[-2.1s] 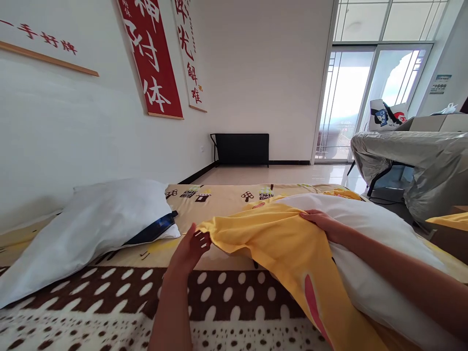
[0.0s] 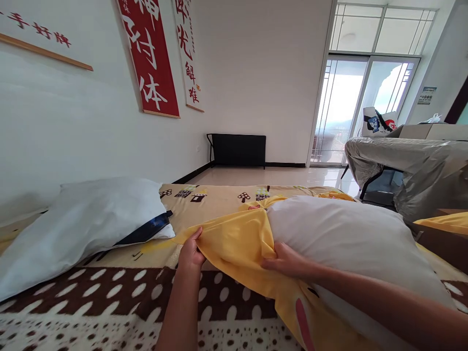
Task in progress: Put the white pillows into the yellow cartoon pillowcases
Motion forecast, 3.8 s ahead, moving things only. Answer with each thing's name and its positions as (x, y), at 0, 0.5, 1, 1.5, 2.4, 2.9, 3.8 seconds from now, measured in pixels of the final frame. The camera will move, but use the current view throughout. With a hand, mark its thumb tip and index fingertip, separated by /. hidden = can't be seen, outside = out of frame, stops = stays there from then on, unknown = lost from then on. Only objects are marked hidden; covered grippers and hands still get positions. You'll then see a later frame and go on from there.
yellow cartoon pillowcase: (252, 252) (245, 253) (250, 244) (242, 263) (280, 259) (276, 276) (257, 277)
plain white pillow: (355, 250) (348, 251) (344, 244) (358, 252) (403, 264) (386, 263) (351, 265)
right hand: (263, 266)/(270, 267) (265, 286)/(261, 285) (262, 275)/(257, 265) (260, 308)/(246, 293) (288, 221)/(287, 230) (296, 244)/(303, 243) (296, 198)/(296, 194)

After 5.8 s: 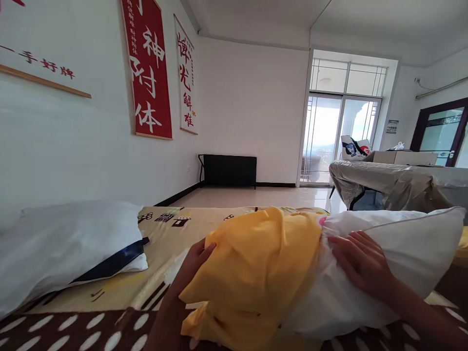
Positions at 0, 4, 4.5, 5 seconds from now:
yellow cartoon pillowcase: (252, 265) (250, 235) (241, 230) (256, 232)
plain white pillow: (369, 268) (336, 250) (333, 251) (331, 257)
right hand: (338, 254)/(328, 241) (256, 253)/(250, 247) (239, 237)/(236, 240) (227, 254)/(224, 244)

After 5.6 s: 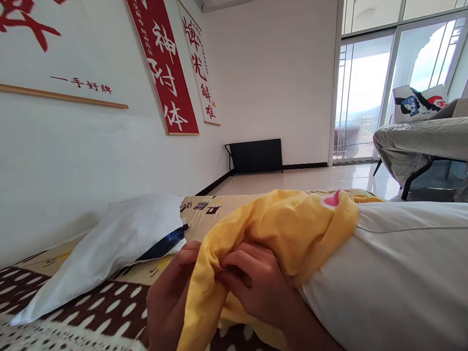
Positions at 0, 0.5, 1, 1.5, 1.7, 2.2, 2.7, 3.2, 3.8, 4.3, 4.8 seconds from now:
left hand: (210, 265)/(208, 271) (221, 263)/(216, 259) (218, 271)/(214, 268) (220, 266)/(217, 263) (221, 268)/(221, 271) (216, 276)/(210, 288) (207, 279)/(215, 267) (208, 278)/(210, 285) (210, 269)/(212, 268) (208, 267)/(209, 265) (222, 288)/(226, 257)
right hand: (220, 275)/(220, 279) (229, 273)/(223, 280) (232, 261)/(225, 267) (233, 262)/(229, 270) (230, 264)/(224, 272) (235, 262)/(231, 268) (214, 286)/(220, 276) (223, 281)/(224, 288) (229, 273)/(225, 268) (229, 268)/(223, 272) (239, 255)/(235, 257)

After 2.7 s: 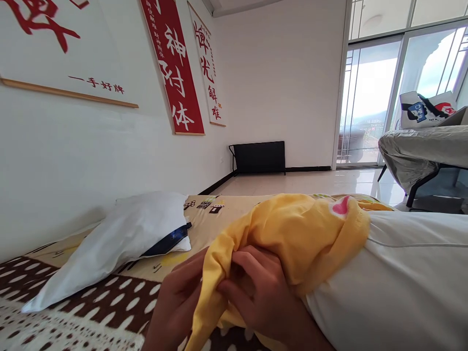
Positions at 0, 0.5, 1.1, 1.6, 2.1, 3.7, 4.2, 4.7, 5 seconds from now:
left hand: (216, 278)/(222, 267) (216, 277)/(218, 284) (219, 269)/(221, 267) (217, 267)/(218, 264) (229, 288)/(233, 257) unknown
right hand: (221, 285)/(227, 276) (230, 280)/(230, 288) (236, 273)/(232, 268) (236, 268)/(230, 272) (246, 256)/(242, 258) (231, 275)/(231, 277) (233, 275)/(233, 280) (230, 281)/(229, 291) (237, 273)/(236, 280)

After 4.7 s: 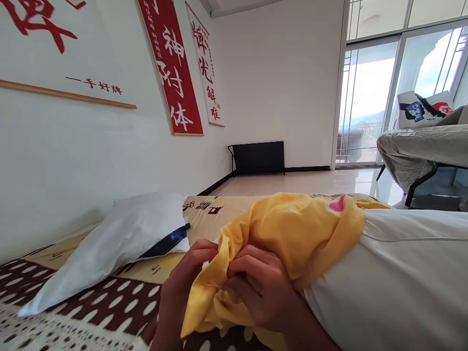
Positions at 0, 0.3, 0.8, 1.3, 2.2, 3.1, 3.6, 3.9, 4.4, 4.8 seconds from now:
yellow cartoon pillowcase: (278, 239) (279, 238) (278, 238) (278, 238) (280, 239) (281, 237) (280, 237) (268, 238) (265, 240) (250, 249)
plain white pillow: (391, 274) (391, 274) (391, 274) (391, 274) (392, 274) (393, 275) (392, 275) (392, 274) (390, 276) (388, 299)
left hand: (220, 270)/(219, 267) (220, 276)/(225, 275) (228, 275)/(226, 279) (218, 278)/(223, 261) (223, 271)/(222, 278) (228, 264)/(228, 269) (228, 266)/(225, 262) (196, 268)/(196, 264) (211, 250)/(205, 255) (173, 245)/(177, 254)
right hand: (228, 281)/(228, 291) (235, 273)/(234, 279) (234, 273)/(234, 280) (233, 274)/(230, 282) (235, 278)/(235, 286) (238, 273)/(237, 277) (238, 274)/(240, 276) (240, 270)/(236, 273) (232, 279)/(224, 285) (216, 293)/(210, 301)

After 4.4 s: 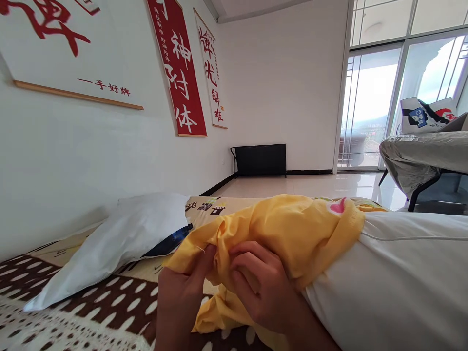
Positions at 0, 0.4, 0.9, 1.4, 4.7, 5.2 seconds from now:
yellow cartoon pillowcase: (269, 240) (255, 248) (216, 295) (222, 313) (169, 281) (191, 266)
plain white pillow: (391, 275) (389, 297) hidden outside (368, 301) (343, 289)
left hand: (217, 248)/(211, 253) (182, 242)/(184, 251) (124, 271)/(137, 263) (115, 270)/(128, 263) (70, 271)/(72, 265) (117, 250)/(113, 253)
right hand: (237, 276)/(230, 281) (222, 289)/(216, 297) (217, 229)/(194, 230) (205, 253)/(232, 261) (333, 216)/(316, 210) (330, 216)/(311, 206)

